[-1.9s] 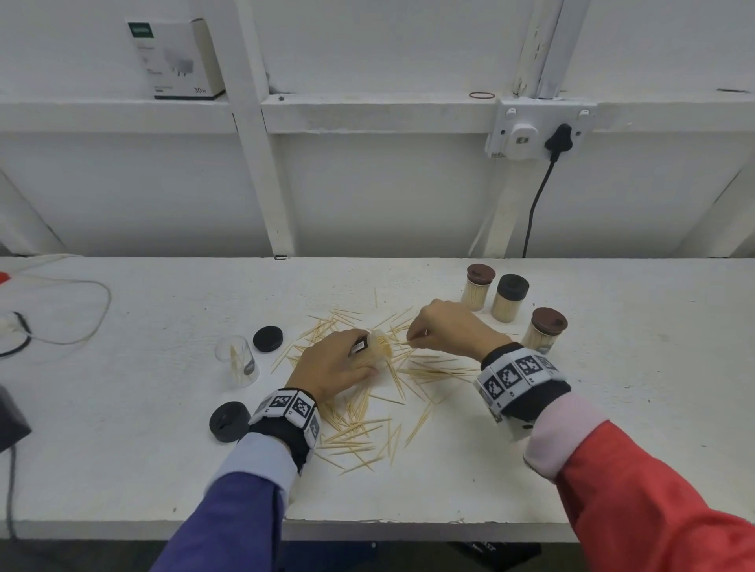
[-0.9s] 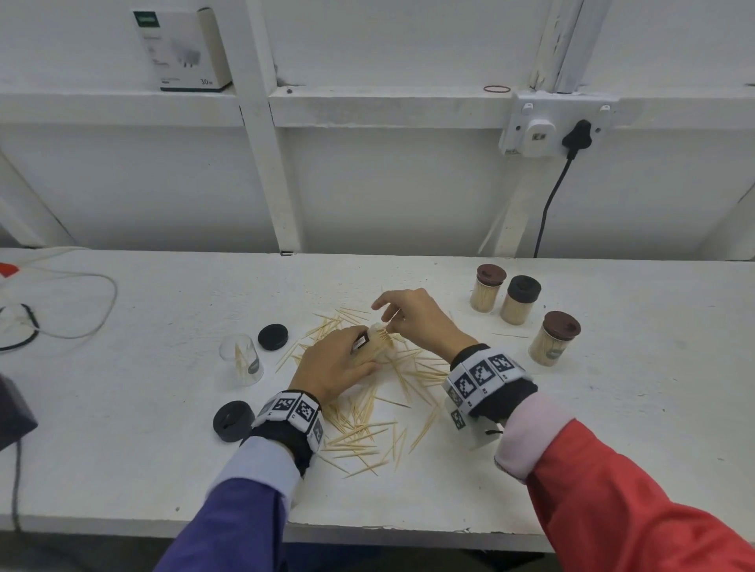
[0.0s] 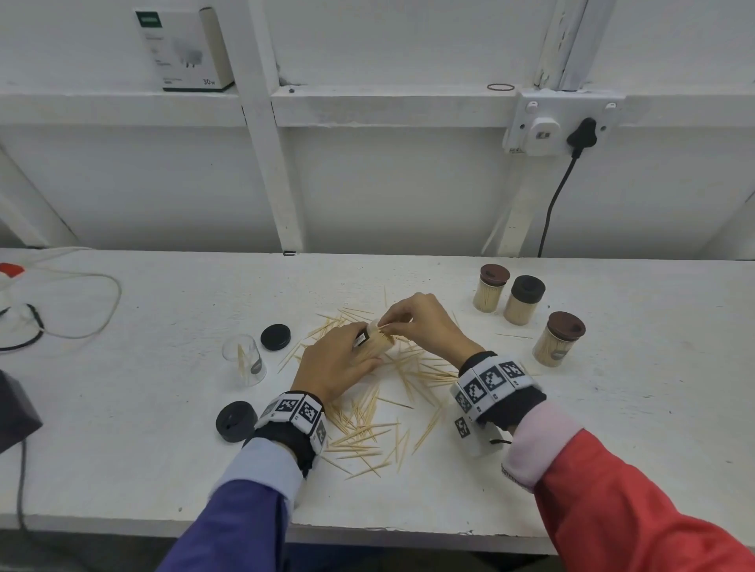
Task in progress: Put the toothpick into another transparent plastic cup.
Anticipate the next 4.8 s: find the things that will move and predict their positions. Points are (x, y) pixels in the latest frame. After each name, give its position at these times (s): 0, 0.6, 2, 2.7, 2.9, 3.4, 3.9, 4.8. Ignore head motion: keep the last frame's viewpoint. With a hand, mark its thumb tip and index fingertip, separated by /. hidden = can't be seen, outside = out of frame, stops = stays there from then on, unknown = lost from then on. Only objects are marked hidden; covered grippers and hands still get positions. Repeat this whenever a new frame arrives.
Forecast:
small bunch of toothpicks: hidden hidden (404, 337) (385, 321) (386, 325) (388, 325) hidden hidden
right hand: (384, 327)/(380, 325) (404, 338)/(403, 323) (416, 337)/(422, 344) (393, 323)/(387, 317) (393, 329)/(386, 323) (400, 319)/(385, 315) (390, 318)/(367, 311) (367, 351)/(372, 301)

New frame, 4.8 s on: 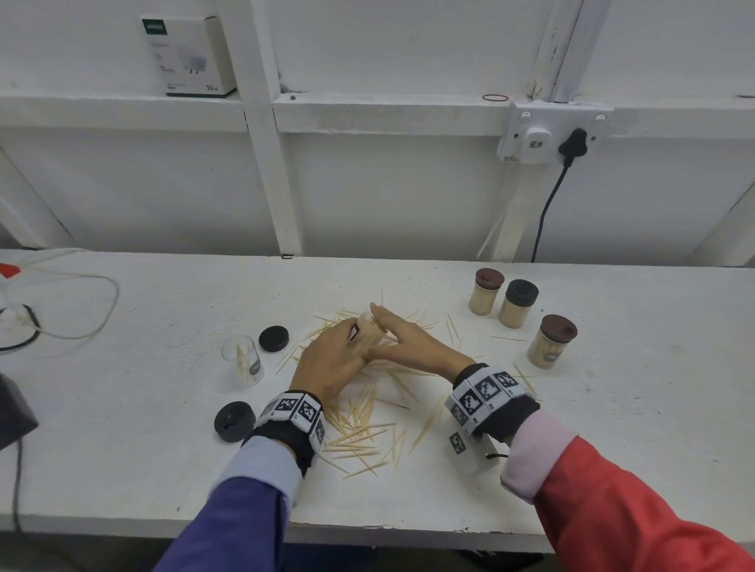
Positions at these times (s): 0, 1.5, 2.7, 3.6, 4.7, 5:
small bunch of toothpicks: hidden hidden hidden (402, 367) (386, 330) (380, 326)
left hand: (382, 345)/(364, 330) (371, 357)/(361, 307) (365, 352)/(355, 324) (368, 356)/(358, 331) (378, 360)/(368, 331) (378, 358)/(368, 332)
right hand: (365, 352)/(370, 303) (384, 346)/(387, 319) (398, 380)/(402, 347) (415, 363)/(414, 366) (386, 325)/(383, 319) (393, 320)/(378, 314)

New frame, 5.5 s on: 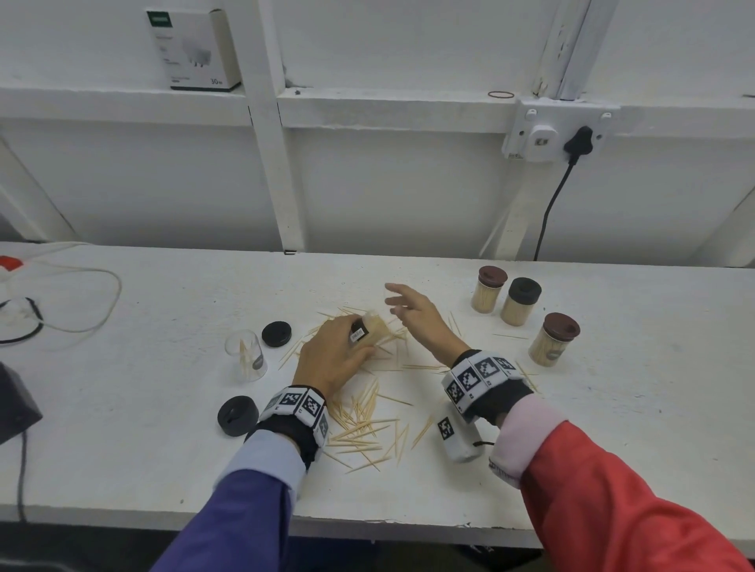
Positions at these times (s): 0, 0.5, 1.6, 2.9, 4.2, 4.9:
clear plastic toothpick cup with black label: (368, 331) (364, 332) (377, 339) (371, 334) (372, 339) (381, 346)
small bunch of toothpicks: hidden (407, 370) (386, 322) hidden hidden hidden
small bunch of toothpicks: hidden hidden hidden hidden (443, 349) (393, 329)
left hand: (375, 345)/(363, 322) (367, 346)/(357, 325) (387, 355)/(374, 330) (386, 349)/(369, 326) (380, 354)/(370, 336) (389, 363)/(379, 334)
right hand: (400, 312)/(386, 289) (423, 367)/(420, 362) (393, 317)/(382, 313) (401, 333)/(374, 296) (451, 347)/(450, 352) (394, 326)/(392, 318)

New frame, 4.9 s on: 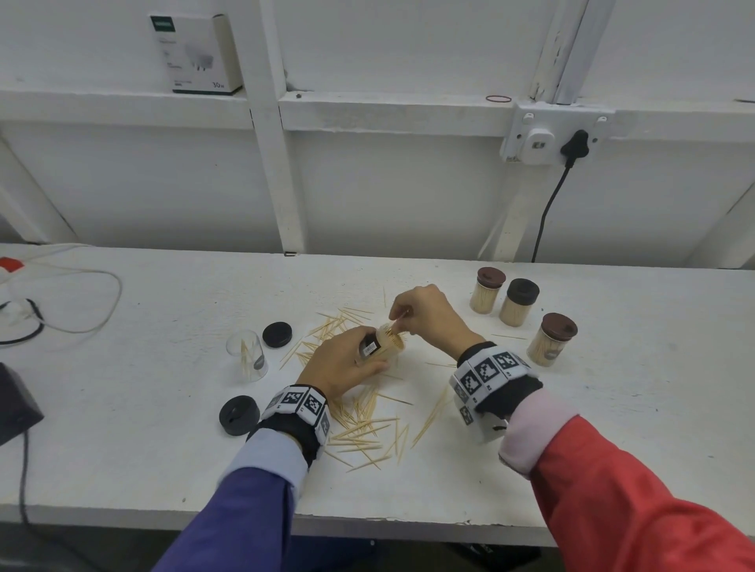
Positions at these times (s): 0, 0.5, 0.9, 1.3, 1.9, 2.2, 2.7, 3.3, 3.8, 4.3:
clear plastic toothpick cup with black label: (381, 346) (372, 332) (367, 345) (380, 331) (359, 329) (358, 331) (359, 334) (359, 336) (358, 338) (375, 345)
small bunch of toothpicks: hidden hidden hidden hidden hidden hidden (379, 374) (386, 370) (386, 329) (382, 331)
left hand: (389, 362)/(379, 334) (385, 348)/(369, 326) (387, 353)/(378, 339) (384, 351)/(362, 307) (367, 344)/(360, 316) (366, 347)/(358, 323) (366, 349)/(357, 327) (365, 351)/(357, 328) (363, 350)/(358, 326) (384, 363)/(376, 335)
right hand: (394, 326)/(392, 319) (394, 308)/(383, 278) (361, 329)/(362, 301) (387, 341)/(387, 312) (381, 333)/(382, 312) (382, 381)/(377, 351) (399, 363)/(398, 368) (403, 363)/(403, 367) (402, 328)/(399, 332) (392, 331)/(386, 324)

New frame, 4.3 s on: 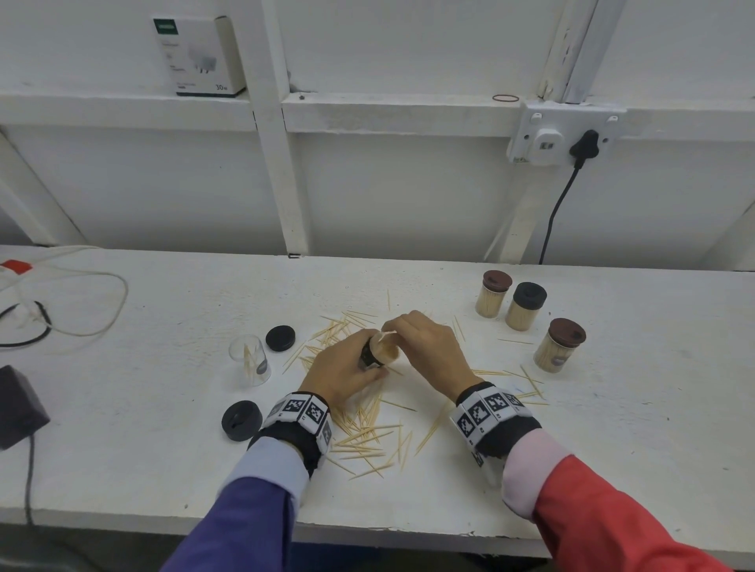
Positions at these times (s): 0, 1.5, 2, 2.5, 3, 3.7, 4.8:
clear plastic toothpick cup with black label: (379, 350) (369, 345) (362, 335) (360, 336) (361, 340) (364, 340) (381, 355)
small bunch of toothpicks: hidden hidden hidden hidden (401, 348) (404, 328) (387, 342)
left hand: (388, 369)/(380, 339) (390, 356)/(377, 337) (373, 349)/(361, 325) (367, 349)/(356, 327) (369, 354)/(357, 334) (371, 355)/(361, 333) (392, 373)/(385, 342)
right hand: (395, 336)/(389, 329) (376, 348)/(369, 312) (410, 335)/(395, 303) (415, 336)/(398, 324) (425, 339)/(422, 349) (430, 332)/(421, 330) (403, 344)/(389, 340)

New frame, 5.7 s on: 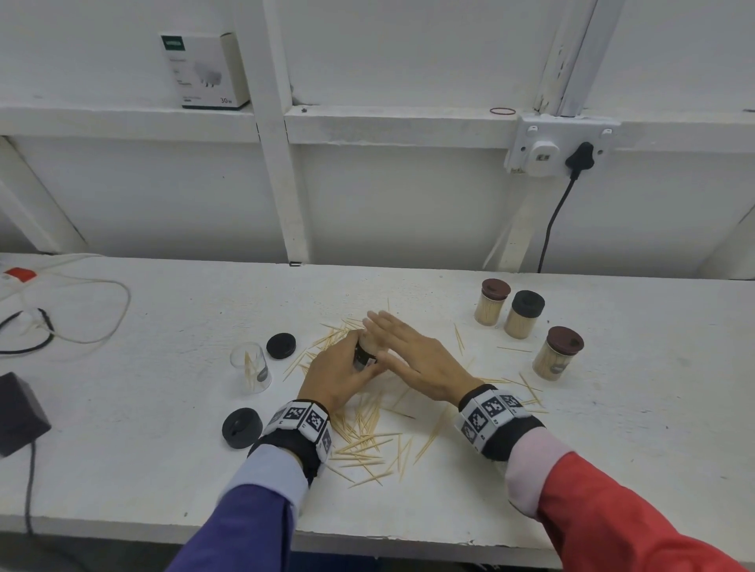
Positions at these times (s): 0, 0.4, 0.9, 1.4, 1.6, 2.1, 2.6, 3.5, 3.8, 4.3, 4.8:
clear plastic toothpick cup with black label: (367, 349) (372, 351) (373, 356) (378, 359) (379, 359) (365, 347) (364, 348) (366, 353) (370, 355) (376, 355) (367, 345)
wooden toothpick: hidden hidden (423, 377) (403, 344) (390, 348) hidden hidden hidden hidden hidden hidden
small bunch of toothpicks: hidden hidden hidden hidden hidden (407, 385) (400, 391) (407, 394) (404, 338) (381, 337) hidden
left hand: (390, 360)/(373, 341) (386, 365)/(371, 341) (387, 370)/(374, 344) (392, 378)/(379, 347) (396, 379)/(382, 347) (380, 359)/(362, 338) (379, 359)/(361, 342) (381, 364)/(364, 342) (384, 370)/(370, 346) (392, 371)/(376, 347) (386, 355)/(371, 341)
right hand: (382, 349)/(370, 317) (431, 379)/(416, 368) (439, 367)/(436, 374) (414, 338)/(411, 340) (398, 343)/(393, 339) (424, 354)/(397, 324) (416, 385)/(412, 388) (421, 390)/(422, 388) (412, 340)/(410, 344) (383, 335)/(369, 325) (367, 347)/(365, 307)

